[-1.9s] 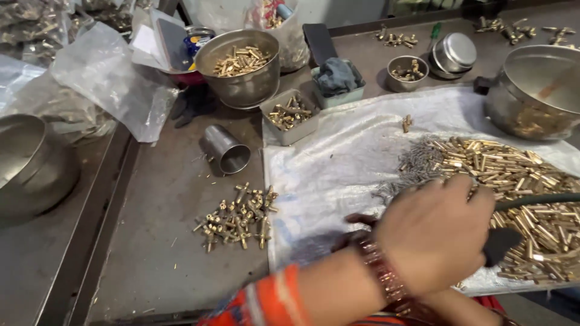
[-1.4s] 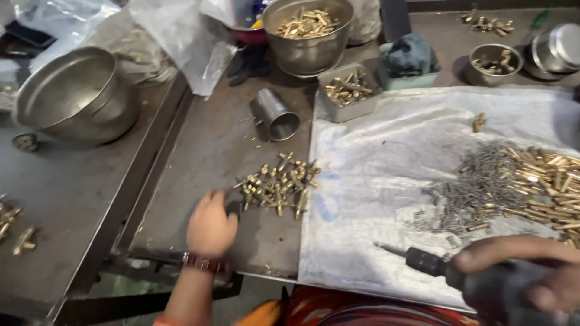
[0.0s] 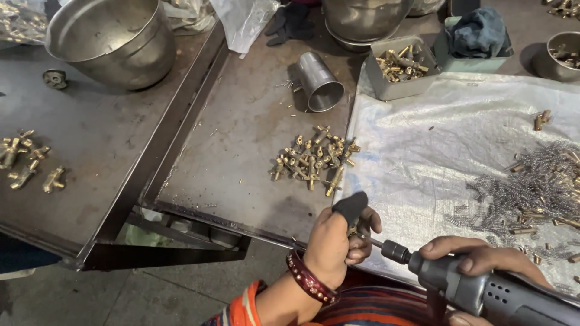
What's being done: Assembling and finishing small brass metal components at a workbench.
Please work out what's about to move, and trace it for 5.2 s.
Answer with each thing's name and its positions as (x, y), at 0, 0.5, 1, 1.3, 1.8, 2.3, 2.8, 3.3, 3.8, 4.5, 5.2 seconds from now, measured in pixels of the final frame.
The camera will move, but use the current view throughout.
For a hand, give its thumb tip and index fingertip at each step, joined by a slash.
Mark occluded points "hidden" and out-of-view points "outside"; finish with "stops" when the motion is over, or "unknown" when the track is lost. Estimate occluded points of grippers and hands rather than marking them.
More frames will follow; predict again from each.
grey electric screwdriver: (489, 294) (482, 311) (456, 322) (452, 322) (443, 304) (428, 307) (462, 312) (495, 297) (496, 304) (489, 317) outside
brass valve body: (354, 233) (362, 234) (370, 245) (373, 246) (257, 216) (187, 199) stops
brass valve body: hidden hidden hidden hidden hidden hidden (273, 187) (374, 238) (372, 237) (370, 240) (378, 252)
left hand: (359, 199)/(372, 229) (364, 206)/(383, 229) (372, 221)/(385, 240) (372, 222)/(384, 243) (325, 197)/(332, 207) (276, 183)/(277, 156) (264, 202)/(273, 182) (371, 210)/(377, 213) (369, 201)/(371, 226) (365, 208)/(382, 231) (373, 221)/(391, 238)
right hand: (443, 300)/(458, 260) (467, 322)/(456, 294) outside outside/(429, 319) (446, 316)/(427, 306) (437, 301)/(415, 290) (465, 317)/(439, 291) (447, 303)/(474, 248) (446, 311)/(461, 264) (481, 309)/(457, 283) outside/(448, 316)

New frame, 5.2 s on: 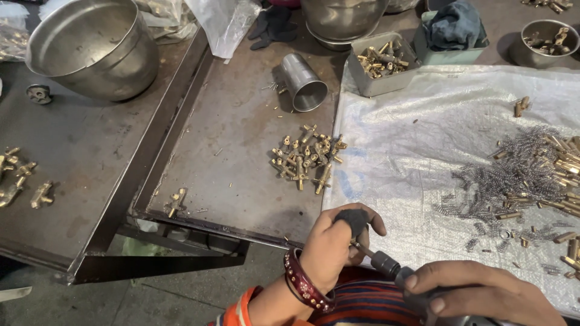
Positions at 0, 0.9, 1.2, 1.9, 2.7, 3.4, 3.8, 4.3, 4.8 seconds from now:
grey electric screwdriver: (467, 319) (445, 306) (449, 299) (474, 288) (438, 315) (447, 309) (496, 294) (493, 303) (492, 302)
brass valve body: (353, 242) (177, 191) stops
brass valve body: hidden hidden (292, 152) (345, 227) (352, 241) (352, 239) (349, 232) (358, 239) (346, 229)
left hand: (360, 215)/(378, 231) (280, 171)/(285, 157) (281, 150)/(289, 141) (348, 198)/(364, 222) (365, 218)/(378, 237) (363, 216)/(379, 236) (357, 195)/(379, 222) (353, 224)/(380, 218) (351, 198)/(378, 215)
right hand: (455, 321)/(436, 304) (457, 310)/(423, 290) (457, 298)/(425, 277) (435, 300)/(442, 262) outside/(404, 310) (453, 324)/(441, 312) (454, 304)/(465, 261) (499, 294)/(461, 274) (483, 297)/(464, 269)

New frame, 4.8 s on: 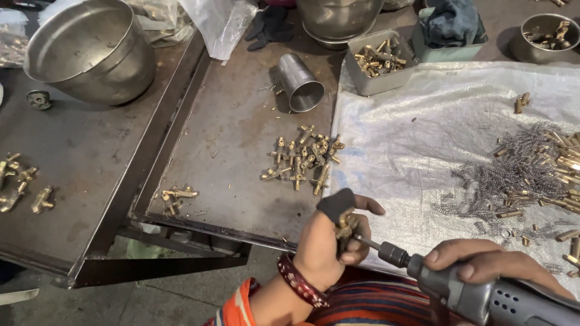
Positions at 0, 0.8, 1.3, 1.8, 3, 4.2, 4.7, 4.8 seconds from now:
grey electric screwdriver: (494, 301) (475, 297) (464, 285) (442, 280) (490, 292) (579, 323) (563, 320) (564, 317)
brass valve body: (345, 228) (224, 166) (180, 143) (194, 139) (352, 223) (401, 223) (404, 230) (406, 230)
left hand: (351, 196)/(377, 214) (216, 164)/(206, 162) (230, 179)/(220, 156) (190, 149)/(190, 139) (353, 190)/(371, 210) (394, 183)/(427, 205) (406, 192)/(436, 220) (406, 195)/(436, 219)
right hand: (485, 295)/(465, 267) (452, 302)/(437, 273) (462, 279)/(433, 263) (444, 280)/(416, 259) (442, 299)/(449, 260) (514, 321)/(555, 278) (511, 325)/(539, 278) (513, 324)/(537, 276)

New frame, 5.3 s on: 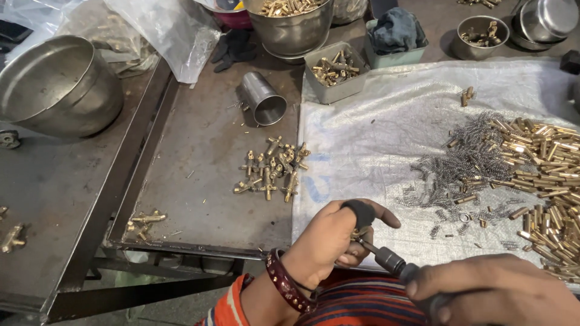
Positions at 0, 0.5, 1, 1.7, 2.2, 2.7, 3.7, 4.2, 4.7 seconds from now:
grey electric screwdriver: (453, 306) (437, 314) (444, 301) (430, 291) stops
brass valve body: (357, 235) (353, 235) (351, 212) (372, 213) (372, 216) (368, 218) (388, 210) (389, 213) (370, 202)
small brass spindle: hidden hidden hidden (379, 195) (402, 157) (393, 112) stops
small brass spindle: hidden hidden hidden hidden hidden hidden (398, 202) (394, 209) (368, 193)
left hand: (368, 210)/(392, 223) (365, 212)/(389, 228) (357, 173)/(377, 206) (358, 170)/(391, 210) (367, 178)/(402, 200) (369, 179)/(388, 202) (380, 228)/(397, 206) (386, 229)/(403, 215) (363, 178)/(376, 205)
right hand: (456, 321)/(455, 307) outside/(428, 325) (436, 315)/(408, 277) (391, 208)/(383, 189) (429, 159)/(423, 141) (532, 193)/(534, 180) (407, 196)/(402, 197) (400, 204)/(401, 202) (436, 192)/(430, 184)

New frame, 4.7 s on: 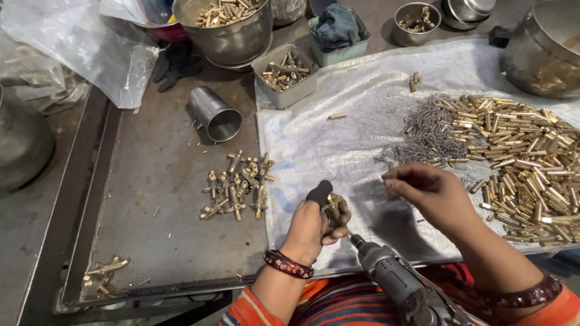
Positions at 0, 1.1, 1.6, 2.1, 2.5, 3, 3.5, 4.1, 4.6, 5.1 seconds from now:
brass valve body: (333, 206) (320, 203) (322, 209) (327, 214) (328, 208) (331, 215) (335, 222) (330, 206) (331, 208) hidden
left hand: (323, 183)/(340, 208) (306, 180)/(329, 202) (314, 190)/(327, 209) (319, 190)/(331, 210) (317, 191)/(339, 204) (321, 189)/(342, 207) (330, 195)/(343, 218) (320, 183)/(340, 207) (330, 189)/(338, 202) (343, 203)/(345, 206)
right hand: (393, 184)/(387, 178) (348, 230)/(343, 216) (346, 209)/(342, 199) (342, 215)/(338, 204) (345, 211)/(342, 200) (344, 215)/(341, 202) (345, 217)/(344, 209) (394, 227)/(386, 214) (393, 281)/(366, 240) (455, 214)/(442, 190)

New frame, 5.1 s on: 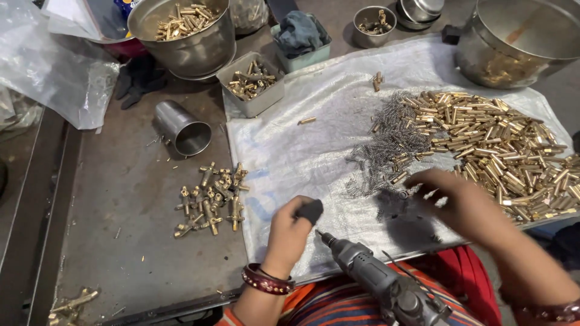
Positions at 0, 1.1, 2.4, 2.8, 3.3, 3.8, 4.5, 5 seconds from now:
grey electric screwdriver: (385, 283) (385, 283) (385, 283) (385, 283) (385, 283) (385, 283) (395, 273) (392, 222)
left hand: (316, 206)/(319, 209) (286, 194)/(304, 203) (293, 198)/(307, 207) (292, 197)/(310, 204) (293, 197)/(310, 202) (295, 196)/(312, 204) (337, 261)/(343, 244) (346, 265)/(341, 236)
right hand: (421, 206)/(407, 185) (390, 182)/(394, 172) (309, 228)/(304, 220) (309, 225)/(303, 220) (310, 226)/(306, 218) (315, 222)/(314, 210) (372, 197)/(365, 193) (386, 254)/(357, 210)

